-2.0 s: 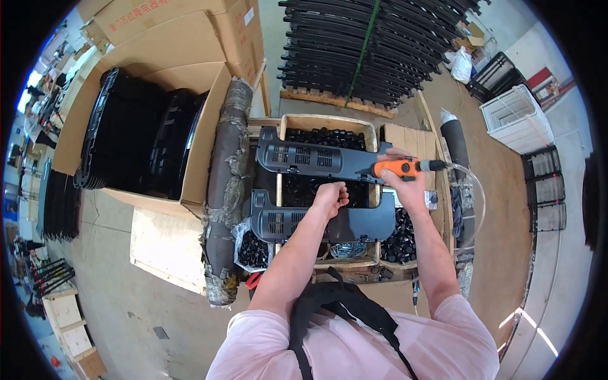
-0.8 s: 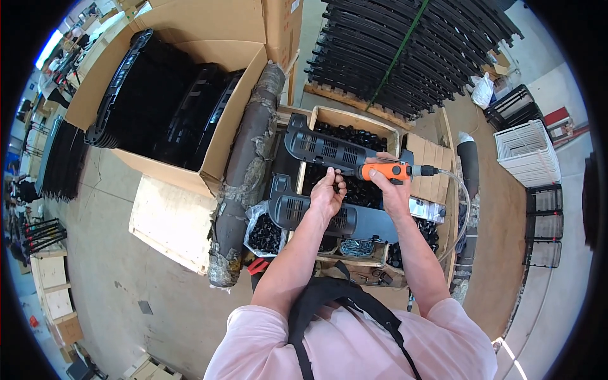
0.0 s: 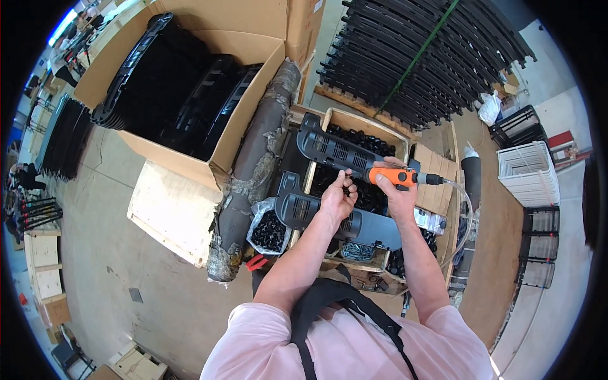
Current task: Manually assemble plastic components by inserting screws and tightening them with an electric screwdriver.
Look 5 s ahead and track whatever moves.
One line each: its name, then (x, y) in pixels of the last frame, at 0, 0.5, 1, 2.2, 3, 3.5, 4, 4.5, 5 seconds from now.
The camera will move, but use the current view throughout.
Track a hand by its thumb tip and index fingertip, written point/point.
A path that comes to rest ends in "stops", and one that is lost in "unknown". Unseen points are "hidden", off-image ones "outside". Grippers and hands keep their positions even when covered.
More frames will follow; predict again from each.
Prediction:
orange electric screwdriver: (394, 177) (376, 163) (361, 159) (386, 163) (378, 163) (373, 161) (360, 152) (349, 150) (382, 156)
left hand: (340, 170)/(349, 172) (324, 161)/(338, 172) (327, 159)/(337, 174) (327, 163)/(336, 166) (324, 162)/(336, 163) (327, 164)/(341, 167) (335, 161)/(340, 171) (333, 160)/(339, 171) (330, 156)/(334, 171)
right hand: (379, 176)/(387, 159) (360, 164)/(367, 148) (345, 165)/(349, 155) (370, 165)/(376, 146) (362, 166)/(368, 147) (357, 164)/(363, 145) (345, 156)/(351, 139) (335, 157)/(339, 144) (365, 162)/(374, 138)

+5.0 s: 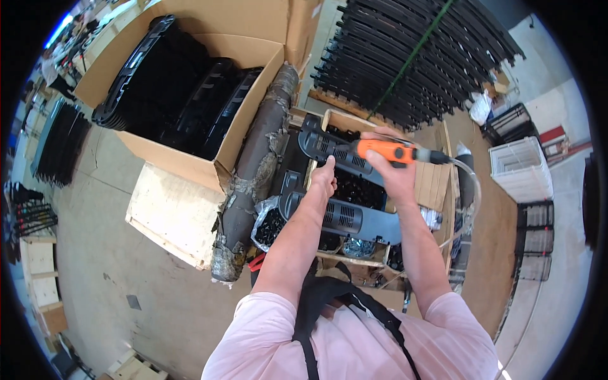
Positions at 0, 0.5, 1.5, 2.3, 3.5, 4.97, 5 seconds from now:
orange electric screwdriver: (388, 151) (408, 274) (360, 271) stops
black vented plastic panel: (353, 157) (353, 157) (353, 157) hidden (307, 142) (258, 102) (257, 101)
black vented plastic panel: (342, 217) (342, 217) (371, 174) (373, 159) (303, 143) (243, 90) (243, 90)
left hand: (334, 154)/(337, 169) (340, 240)/(334, 241) (349, 200)/(368, 160) (364, 179)/(382, 141) (269, 176)/(319, 165) (190, 102)/(194, 106) (192, 97)/(200, 104)
right hand: (372, 156)/(380, 135) (404, 273)/(403, 263) (349, 279)/(345, 278) (368, 274)/(367, 266) (312, 235)/(305, 217) (254, 123)/(255, 125) (250, 118)/(251, 121)

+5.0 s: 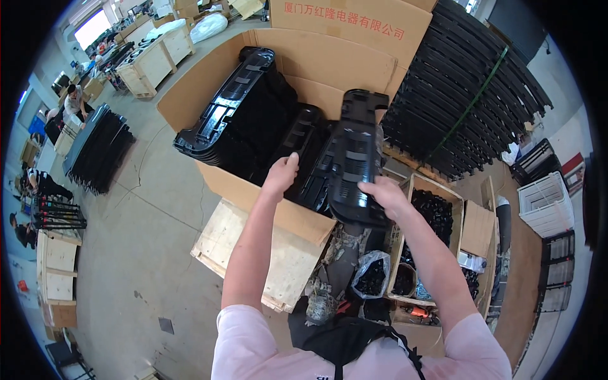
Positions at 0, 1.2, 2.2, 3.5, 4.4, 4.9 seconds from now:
black vented plastic panel: (355, 163) (329, 169) (335, 163) hidden hidden hidden
black vented plastic panel: (358, 158) (325, 162) (332, 156) (324, 163) (380, 169) hidden
black vented plastic panel: hidden hidden hidden (306, 130) (437, 187) (452, 228)
black vented plastic panel: hidden hidden hidden (303, 128) (434, 186) (450, 233)
left hand: (302, 153)/(303, 160) (296, 171)/(277, 150) (295, 160)/(274, 155) (296, 132)/(302, 144) (418, 221)/(424, 219) (421, 282)/(416, 275)
right hand: (367, 187)/(363, 187) (317, 199)/(324, 184) (321, 191)/(327, 191) (319, 196)/(331, 190) (459, 225)/(445, 179) (457, 255)/(458, 216)

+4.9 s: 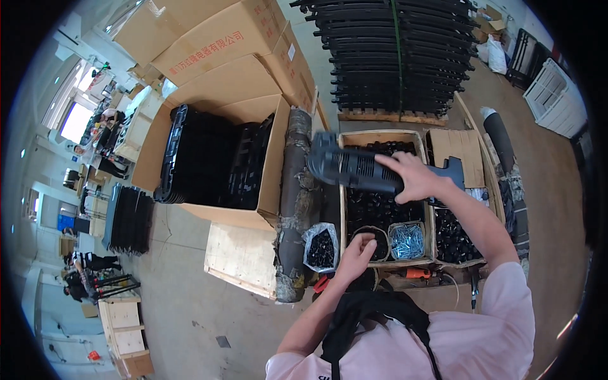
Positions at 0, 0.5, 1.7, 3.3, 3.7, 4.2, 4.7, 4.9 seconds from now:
black vented plastic panel: (382, 173) (384, 158) (380, 154) stops
black vented plastic panel: (378, 179) (380, 192) (381, 201) stops
left hand: (372, 242)/(371, 236) (358, 263)/(358, 259) (386, 239)/(384, 236) (400, 214)/(400, 210) (364, 205)/(360, 196) (383, 238)/(383, 233) (351, 235)/(363, 229) (352, 234)/(365, 232)
right hand: (401, 200)/(378, 157) (394, 180)/(371, 149) (396, 221)/(383, 189) (425, 258)/(424, 250) (406, 246)/(404, 239) (402, 244)/(402, 230) (405, 241)/(405, 234) (406, 240)/(407, 236)

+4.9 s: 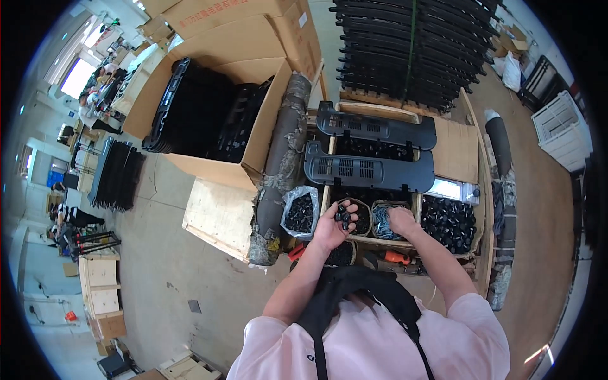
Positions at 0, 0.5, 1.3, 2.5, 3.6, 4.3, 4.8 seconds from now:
handful of black plastic clips: (343, 216) (344, 221) (353, 223) (353, 220) (338, 189) (338, 183) (338, 183)
handful of silver screws: hidden (392, 215) (392, 221) (383, 225) hidden hidden hidden
left hand: (335, 202)/(349, 202) (338, 204)/(349, 209) (353, 209)/(361, 207) (362, 222)/(363, 217) (341, 194)/(339, 185) (338, 188)/(336, 179) (338, 187)/(334, 179)
right hand: (391, 221)/(392, 218) (390, 209)/(390, 216) (396, 208)/(389, 212) (382, 217)/(377, 217) (349, 192)/(351, 189) (347, 185)/(350, 182) (349, 184)/(351, 179)

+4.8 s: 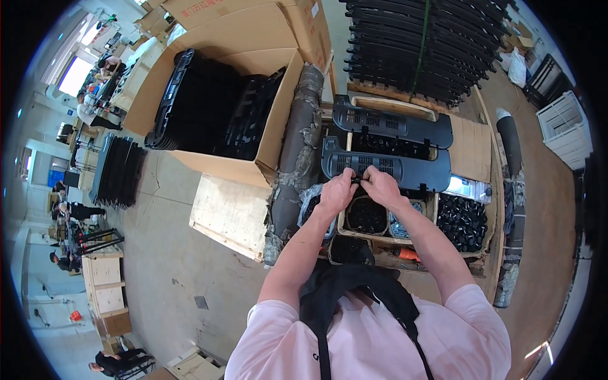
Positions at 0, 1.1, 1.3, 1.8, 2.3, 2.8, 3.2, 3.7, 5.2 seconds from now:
left hand: (356, 185)/(351, 176) (366, 208)/(371, 203) (372, 210)/(377, 204) (383, 214)/(384, 208) (379, 215)/(379, 208) (383, 215)/(381, 207) (394, 213)/(392, 203) (409, 209)/(410, 200) (408, 190)/(411, 189)
right hand: (367, 182)/(369, 177) (392, 187)/(386, 183) (395, 190)/(390, 190) (391, 201)/(391, 203) (388, 209)/(387, 207) (392, 210)/(391, 210) (404, 208)/(403, 207) (420, 207)/(418, 200) (436, 198)/(431, 192)

